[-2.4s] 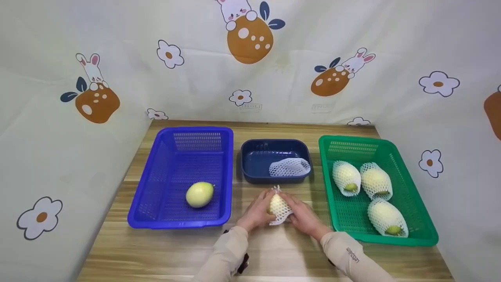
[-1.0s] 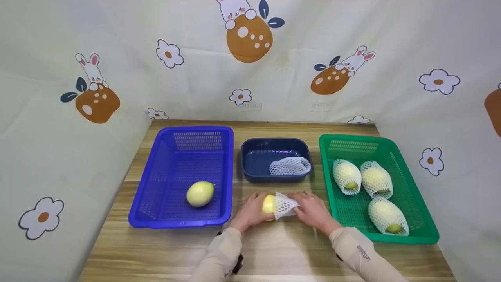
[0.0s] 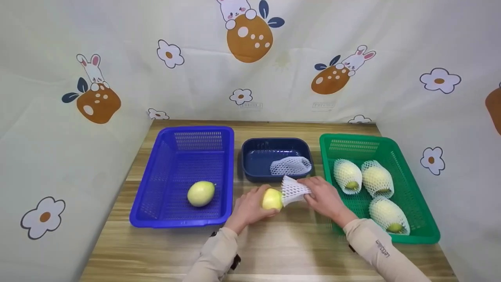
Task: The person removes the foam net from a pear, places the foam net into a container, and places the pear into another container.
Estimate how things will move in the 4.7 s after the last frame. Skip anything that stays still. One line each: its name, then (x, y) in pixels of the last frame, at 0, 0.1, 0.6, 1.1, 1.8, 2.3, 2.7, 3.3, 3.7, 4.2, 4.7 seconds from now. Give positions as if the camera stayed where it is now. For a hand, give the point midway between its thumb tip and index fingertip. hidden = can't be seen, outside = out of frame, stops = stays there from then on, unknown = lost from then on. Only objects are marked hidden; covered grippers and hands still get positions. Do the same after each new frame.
yellow pear: (271, 200) (271, 199) (269, 193) (262, 184) (247, 177) (234, 174) (224, 173) (211, 170) (201, 172) (191, 176) (185, 184)
white foam net: (294, 190) (295, 188) (297, 177) (296, 166) (296, 157) (293, 150) (291, 146) (288, 145) (285, 147) (284, 147) (285, 150)
left hand: (271, 201) (271, 200) (269, 193) (262, 185) (246, 177) (234, 174) (223, 172) (210, 169) (200, 171) (190, 176) (184, 184)
right hand: (298, 189) (299, 187) (302, 178) (303, 170) (301, 163) (299, 157) (296, 154) (292, 153) (288, 154) (286, 154) (284, 157)

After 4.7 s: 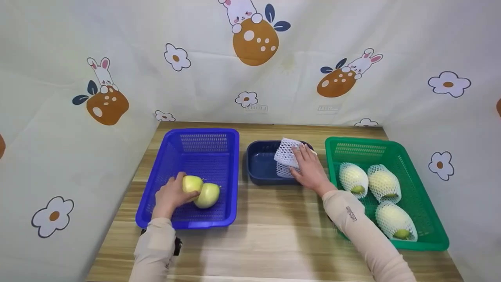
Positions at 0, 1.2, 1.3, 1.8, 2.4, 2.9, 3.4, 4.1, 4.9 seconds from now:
yellow pear: (190, 186) (181, 196) (181, 196) (180, 199) (180, 204) (180, 204) (178, 206) (174, 203) (174, 203)
white foam net: (290, 154) (293, 158) (293, 158) (291, 163) stops
left hand: (189, 186) (179, 194) (178, 195) (176, 197) (177, 201) (178, 202) (179, 193) (226, 174) (241, 184)
right hand: (289, 160) (281, 168) (282, 169) (284, 169) (283, 171) (286, 169) (289, 163) (308, 158) (343, 166)

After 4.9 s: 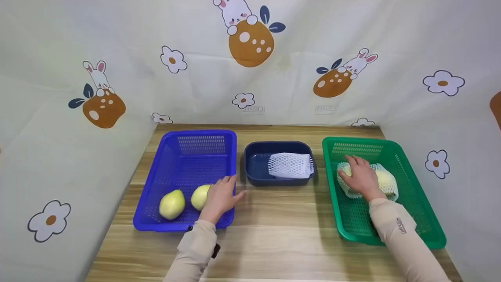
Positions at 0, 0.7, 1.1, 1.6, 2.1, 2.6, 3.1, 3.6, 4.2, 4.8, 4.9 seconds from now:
right hand: (340, 165) (378, 185) (383, 201) (382, 208) (377, 211) (377, 215) (378, 215) (379, 213) (379, 213) (379, 209) (379, 208)

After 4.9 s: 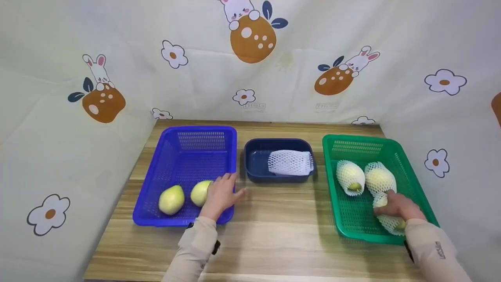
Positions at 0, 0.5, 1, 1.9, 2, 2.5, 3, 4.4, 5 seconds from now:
pear wrapped in white foam net: (391, 214) (390, 212) (390, 209) (385, 201) (384, 201) (379, 197) (371, 190) (353, 182) (346, 180)
right hand: (378, 206) (377, 204) (376, 202) (370, 193) (369, 192) (365, 187) (355, 182) (338, 172) (331, 171)

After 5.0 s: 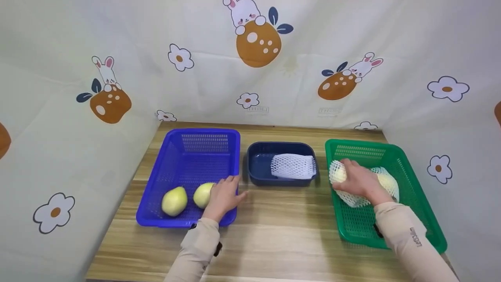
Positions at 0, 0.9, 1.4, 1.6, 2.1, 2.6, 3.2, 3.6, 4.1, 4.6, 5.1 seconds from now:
pear wrapped in white foam net: (349, 184) (325, 186) (320, 186) (318, 187) (313, 189) (307, 191) (301, 194) (298, 195) (294, 197) (291, 199) (289, 199)
right hand: (334, 175) (310, 177) (305, 179) (303, 180) (297, 183) (293, 185) (288, 189) (285, 192) (281, 194) (279, 195) (276, 197)

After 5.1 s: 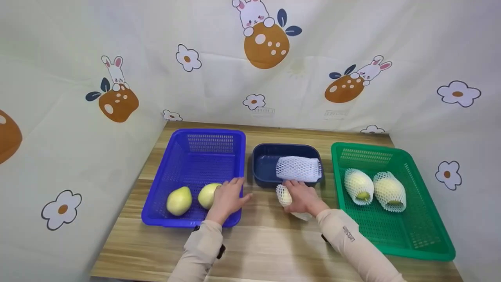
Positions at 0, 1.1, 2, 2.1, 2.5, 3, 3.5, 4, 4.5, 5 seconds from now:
left hand: (245, 189) (245, 188) (245, 188) (245, 188) (245, 189) (257, 189) (276, 202) (280, 205) (284, 205) (279, 199)
right hand: (281, 199) (277, 205) (277, 207) (277, 207) (276, 206) (283, 205) (287, 207) (285, 207) (286, 205) (289, 206)

